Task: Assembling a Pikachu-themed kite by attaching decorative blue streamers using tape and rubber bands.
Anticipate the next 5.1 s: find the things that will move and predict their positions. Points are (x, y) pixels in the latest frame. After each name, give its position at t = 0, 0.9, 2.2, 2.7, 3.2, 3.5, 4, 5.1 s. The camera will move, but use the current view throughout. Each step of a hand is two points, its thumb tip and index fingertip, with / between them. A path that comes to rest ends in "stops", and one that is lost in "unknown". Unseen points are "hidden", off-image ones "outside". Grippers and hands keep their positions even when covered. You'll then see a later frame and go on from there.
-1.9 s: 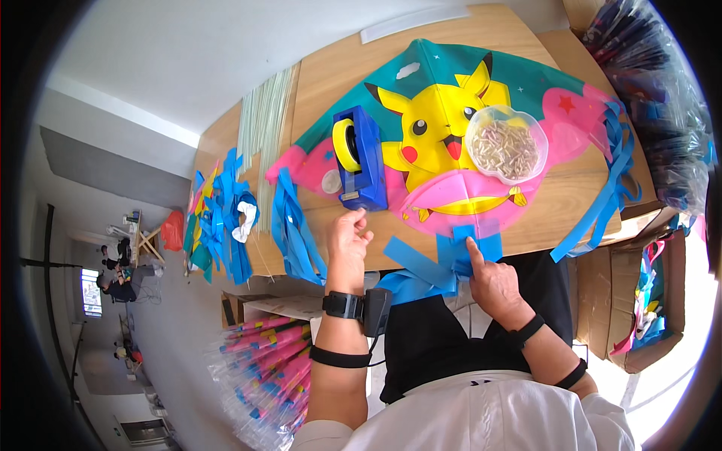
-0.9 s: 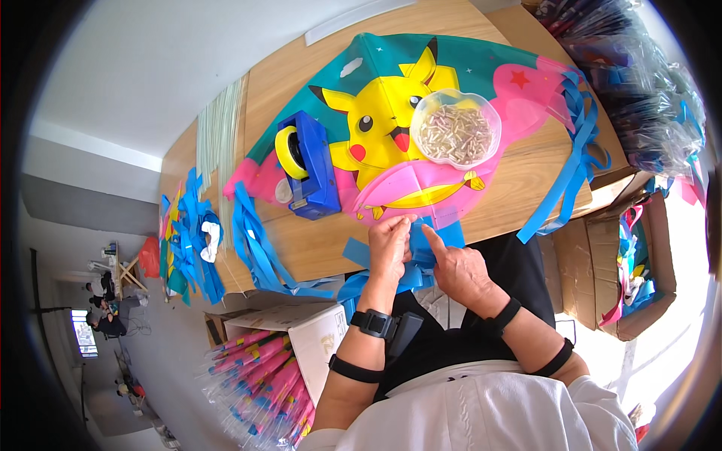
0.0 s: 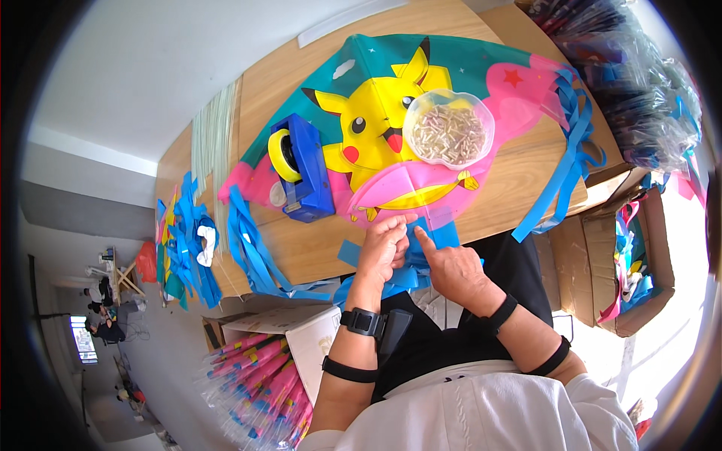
bunch of blue streamers: (414, 248) (422, 236) (436, 241) (442, 248) (449, 243) (451, 243) (448, 243) (433, 243)
left hand: (403, 220)/(410, 210) (428, 241)/(430, 248) (436, 239)/(429, 247) (430, 238)/(428, 249) (442, 255)/(433, 237) (455, 263)/(450, 229) (450, 258)/(449, 233) (324, 219)/(323, 203)
right hand: (435, 266)/(425, 229) (430, 261)/(438, 222) (448, 236)/(441, 248) (459, 241)/(462, 235) (461, 235)/(462, 246) (459, 235)/(463, 248) (456, 254)/(455, 231) (466, 262)/(458, 221)

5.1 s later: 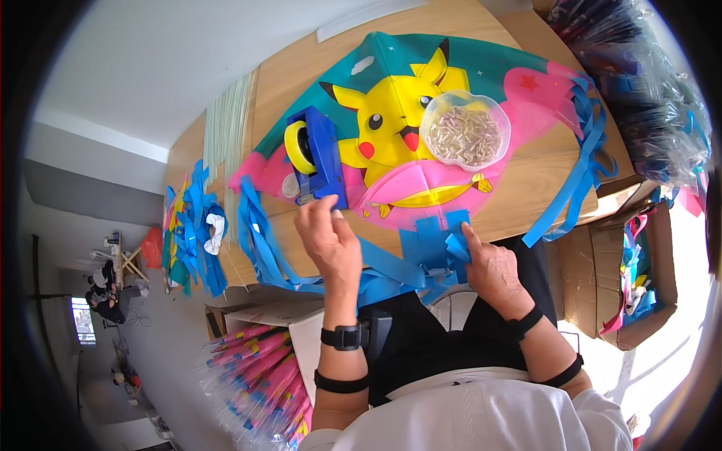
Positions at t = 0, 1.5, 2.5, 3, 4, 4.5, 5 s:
piece of clear tape: hidden (310, 205) (448, 210) (449, 210) hidden hidden hidden
left hand: (336, 214)/(336, 197) (311, 206)/(309, 210) (443, 211)/(450, 210) (442, 210)/(448, 209) (417, 194)/(417, 191) (434, 246)/(434, 240) (449, 242)/(446, 252)
right hand: (475, 264)/(469, 223) (473, 263)/(469, 223) (472, 262)/(467, 225) (471, 257)/(466, 219) (473, 256)/(465, 218) (454, 275)/(458, 253) (437, 261)/(449, 238)

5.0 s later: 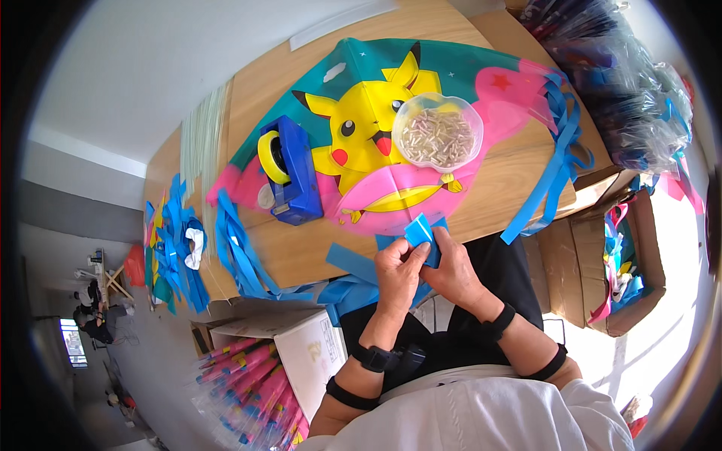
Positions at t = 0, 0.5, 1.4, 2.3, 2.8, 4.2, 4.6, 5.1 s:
bunch of blue streamers: (421, 237) (424, 241) (416, 246) (411, 246) (414, 253) (414, 251) (411, 251) (403, 251)
left hand: (427, 244)/(424, 254) (414, 242)/(407, 254) (393, 244)/(392, 249) (384, 250)/(377, 260) (350, 259)/(334, 253) (414, 270)/(404, 239) (412, 269)/(406, 238) (395, 267)/(398, 241)
right hand: (416, 264)/(427, 240) (432, 240)/(426, 247) (420, 257)/(425, 253) (419, 253)/(421, 254) (424, 253)/(422, 254) (426, 264)/(423, 250) (428, 266)/(420, 255) (426, 269)/(421, 260)

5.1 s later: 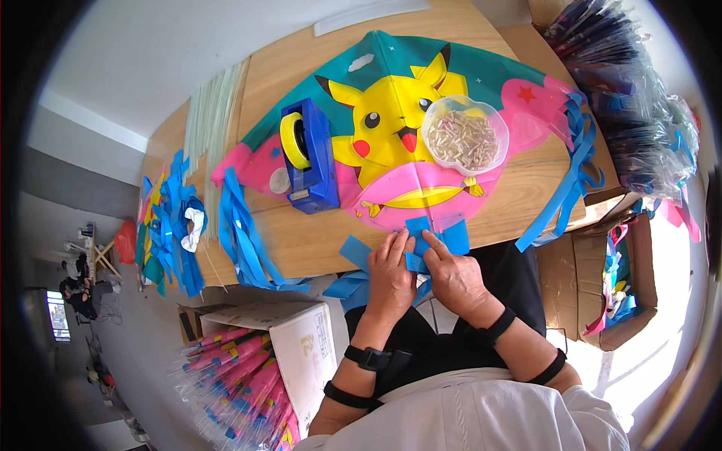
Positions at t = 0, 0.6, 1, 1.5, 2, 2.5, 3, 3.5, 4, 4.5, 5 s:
bunch of blue streamers: (419, 250) (414, 250) (414, 250) (414, 250) (414, 250) (414, 250) (414, 250) (414, 250) (429, 238) (440, 241) (447, 248)
piece of clear tape: hidden hidden (293, 180) (300, 200) (373, 214) (411, 216) (411, 215) (411, 215) hidden hidden hidden
left hand: (407, 266)/(414, 239) (290, 185)/(292, 188) (289, 183)/(284, 186) (296, 199)/(295, 206) (367, 217)/(373, 215) (407, 216)/(412, 214) (406, 214)/(410, 217) (401, 215)/(406, 208) (433, 242)/(429, 253) (434, 240)/(432, 246) (438, 240)/(434, 241)
right hand: (439, 270)/(435, 261) (435, 268)/(430, 250) (435, 267)/(430, 248) (436, 268)/(430, 250) (433, 270)/(428, 248) (432, 270)/(427, 250) (432, 265)/(430, 254) (430, 271)/(430, 255) (425, 261)/(445, 240) (454, 235)/(442, 242) (459, 246)/(459, 244)

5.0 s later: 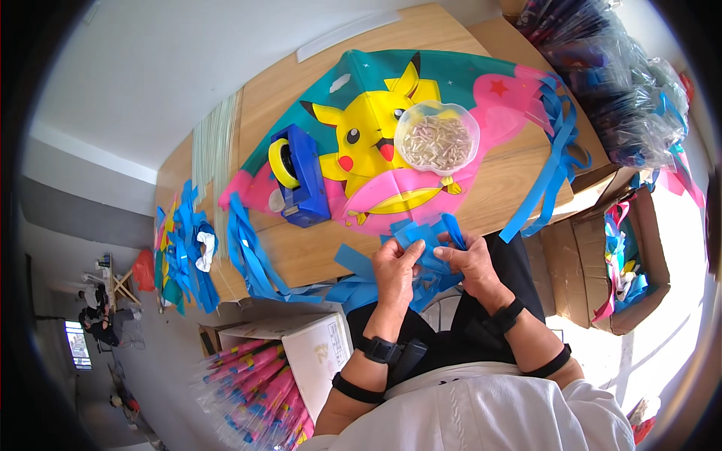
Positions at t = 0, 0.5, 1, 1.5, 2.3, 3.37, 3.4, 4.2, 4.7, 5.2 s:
piece of clear tape: hidden hidden hidden hidden hidden hidden hidden (289, 207) (298, 217) (408, 212)
left hand: (421, 240)/(418, 241) (399, 247)/(396, 220) (442, 265)/(433, 233) (440, 263)/(431, 231) (433, 261)/(432, 234) (295, 211)/(290, 205) (282, 207)/(278, 203) (283, 211)/(279, 214) (294, 216)/(291, 222) (399, 211)/(406, 212)
right hand: (441, 243)/(443, 242) (441, 240)/(440, 242) (449, 243)/(448, 245) (448, 245)/(448, 247) (445, 260)/(438, 233) (449, 258)/(442, 224) stops

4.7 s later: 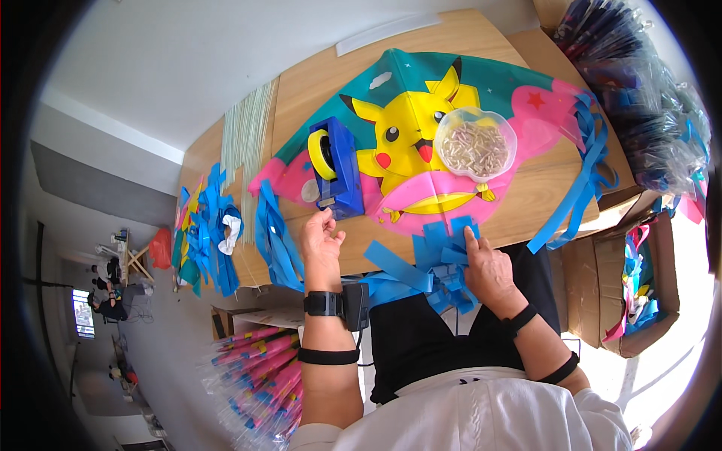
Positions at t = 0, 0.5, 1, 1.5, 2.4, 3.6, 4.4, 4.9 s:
piece of clear tape: (331, 210) (440, 215) (454, 214) (452, 217) hidden hidden hidden hidden
left hand: (326, 208)/(323, 214) (433, 212)/(438, 215) (446, 217)/(451, 216) (444, 215)/(451, 215) (439, 209)/(437, 203) (444, 245)/(437, 257) (439, 249)/(432, 257) (431, 249)/(425, 259)
right hand: (476, 262)/(472, 228) (472, 262)/(470, 229) (472, 262)/(470, 230) (472, 260)/(465, 227) (471, 265)/(465, 231) (470, 237)/(459, 243) (450, 254)/(454, 256) (444, 259)/(449, 267)

